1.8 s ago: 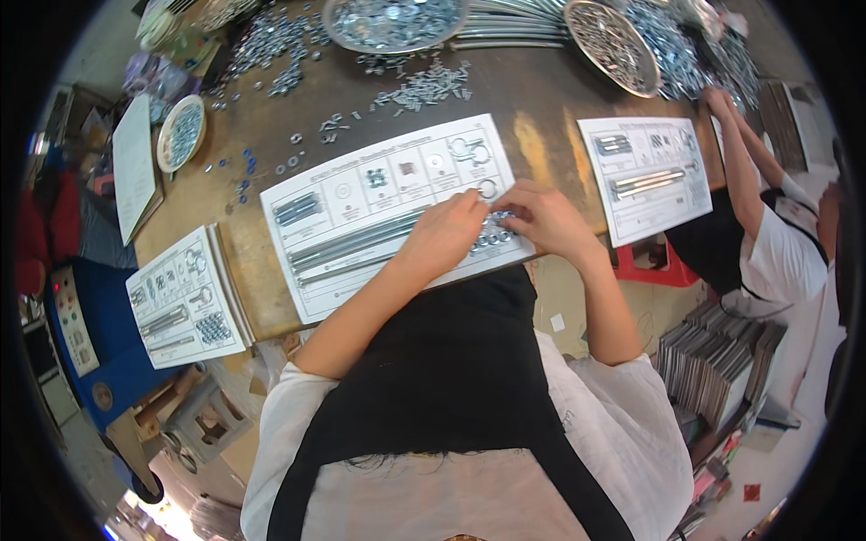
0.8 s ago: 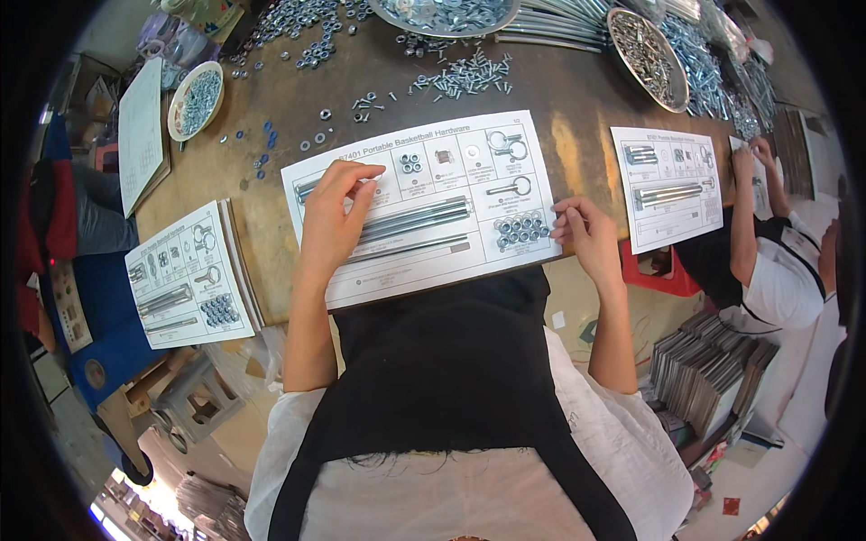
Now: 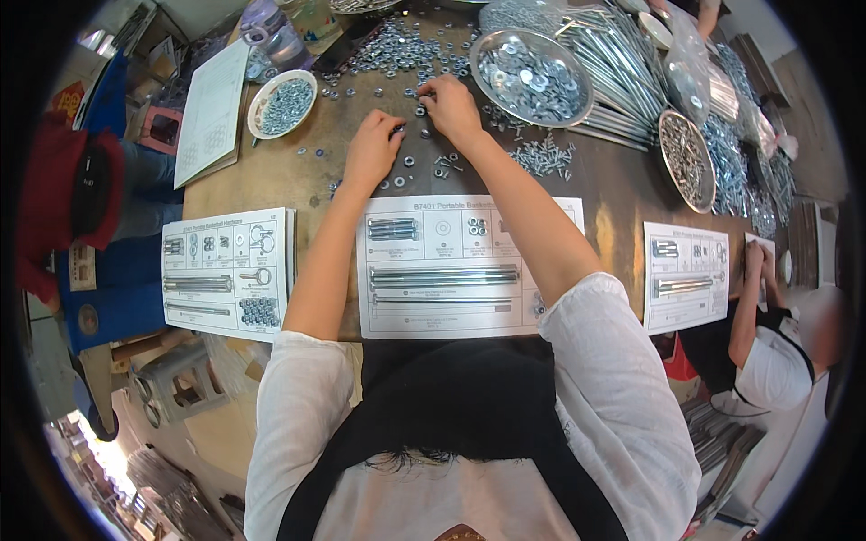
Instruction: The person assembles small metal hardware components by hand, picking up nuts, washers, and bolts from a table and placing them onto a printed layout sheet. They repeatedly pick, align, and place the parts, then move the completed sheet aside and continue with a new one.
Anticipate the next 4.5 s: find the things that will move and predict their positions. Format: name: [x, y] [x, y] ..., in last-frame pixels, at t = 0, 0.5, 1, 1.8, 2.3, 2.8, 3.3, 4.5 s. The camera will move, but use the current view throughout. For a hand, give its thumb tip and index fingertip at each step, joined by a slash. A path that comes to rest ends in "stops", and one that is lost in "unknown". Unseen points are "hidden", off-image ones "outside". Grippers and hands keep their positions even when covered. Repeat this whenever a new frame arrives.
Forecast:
small bunch of lock nuts: [401, 131] [408, 134] [400, 127] [417, 125] [511, 233] [539, 272] [539, 280] [534, 285]
few steel lock nuts: [425, 95] [438, 113] [473, 130] [444, 119] [584, 255] [576, 284] [572, 289] [570, 294]
left hand: [402, 134]/[402, 121] [414, 137]/[410, 127] [408, 131]/[401, 121] [422, 134]/[418, 120] [521, 250]/[528, 231] [536, 280]/[547, 269] [535, 292]/[548, 278] [487, 213]/[482, 209]
right hand: [422, 100]/[422, 93] [444, 113]/[440, 111] [463, 138]/[465, 123] [435, 130]/[437, 116] [572, 263]/[571, 246] [569, 281]/[567, 272] [567, 283]/[562, 277] [518, 169]/[517, 165]

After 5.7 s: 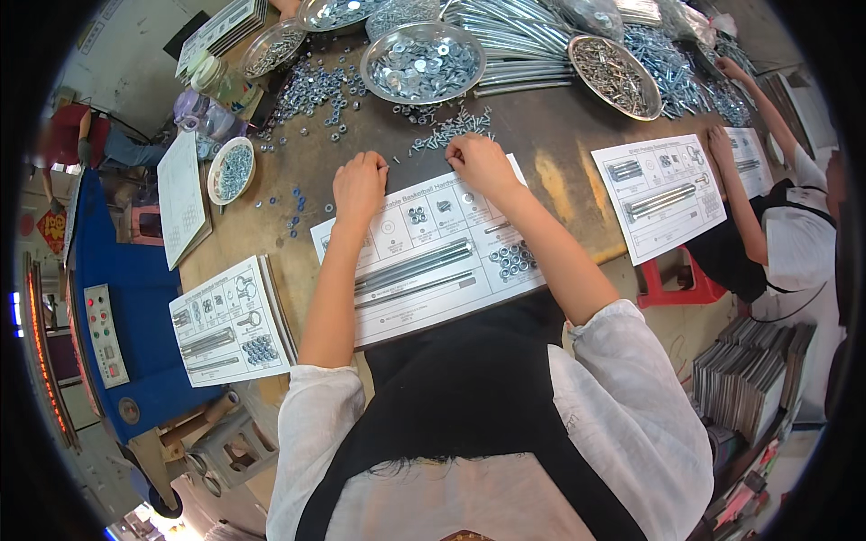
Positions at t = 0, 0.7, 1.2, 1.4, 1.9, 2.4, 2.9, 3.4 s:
bunch of small screws: [452, 157] [465, 194] [447, 207] stops
left hand: [387, 170]/[382, 167] [443, 221]/[448, 214] [412, 208]/[410, 193] [386, 224]/[385, 213] [396, 307]/[389, 299] [376, 324]/[369, 314] [362, 319]/[354, 307] [356, 312]/[354, 308]
right hand: [456, 158]/[454, 157] [469, 200]/[469, 193] [451, 211]/[451, 206] [448, 208]/[450, 200] [460, 285]/[457, 277] [475, 276]/[471, 267] [476, 190]/[479, 185] [460, 187]/[465, 186]

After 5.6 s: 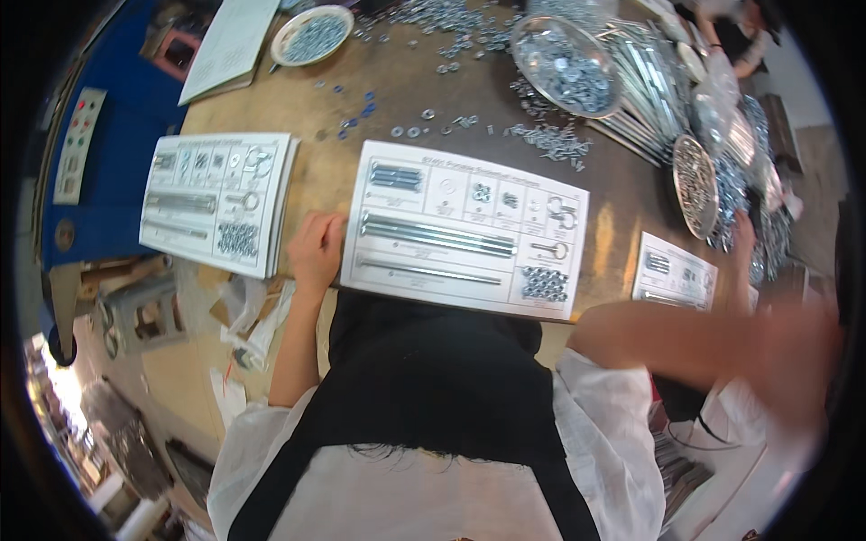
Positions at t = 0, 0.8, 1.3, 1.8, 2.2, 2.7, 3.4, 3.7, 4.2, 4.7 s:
stack of flat washers: hidden [541, 35] [566, 37] [540, 111] [498, 199] [482, 204] [455, 269] [471, 274] [463, 278] [461, 274]
small stack of flat washers: hidden hidden hidden hidden hidden hidden hidden hidden [452, 281] [437, 175]
left hand: [334, 222]/[337, 221] [341, 223]/[343, 225] [343, 222]/[346, 223] [358, 222]/[365, 217] [487, 217]/[487, 191] [477, 218]/[477, 196] [445, 286]/[454, 259] [457, 288]/[468, 259] [447, 281]/[455, 257] [432, 186]/[435, 170]
right hand: [810, 183]/[800, 142] [548, 46]/[540, 35] [571, 40]/[570, 36] [557, 92]/[543, 81] [511, 181]/[482, 156] [494, 193]/[469, 166] [482, 259]/[463, 254] [463, 289]/[456, 268] [446, 291]/[446, 262] [447, 288]/[441, 270]

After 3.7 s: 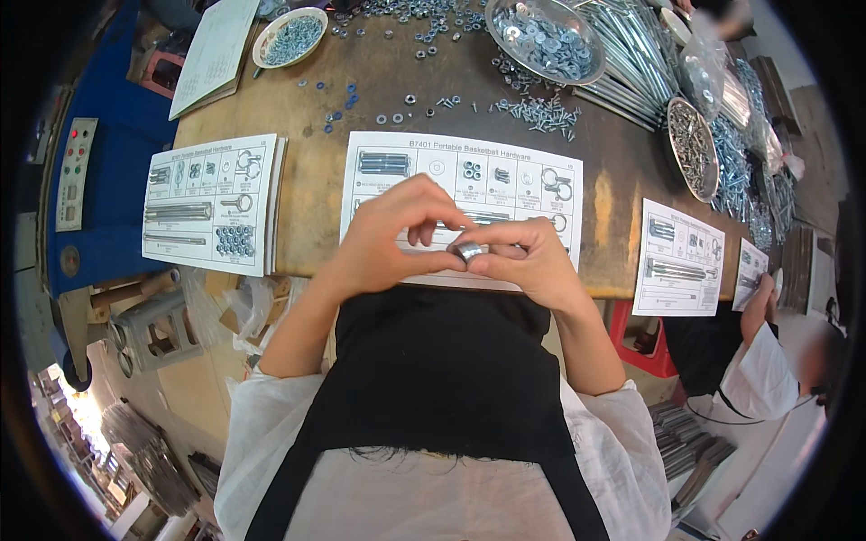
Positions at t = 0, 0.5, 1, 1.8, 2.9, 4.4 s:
printed hardware layout sheet: [464, 207] [464, 207] [464, 207] [464, 207] [464, 207] [338, 196]
stack of flat washers: [468, 252] [459, 255] [459, 253] [462, 236] [437, 171] [305, 146]
small stack of flat washers: hidden [449, 260] [435, 157] [443, 154] stops
left hand: [456, 269]/[466, 237] [445, 261]/[451, 234] [430, 169]/[433, 152] [439, 245]/[452, 223] [424, 191]/[428, 185] [219, 256]/[223, 250]
right hand: [463, 270]/[455, 249] [445, 272]/[444, 242] [447, 269]/[439, 251] [445, 252]/[442, 228] [551, 213]/[551, 237] [506, 138]/[495, 150]

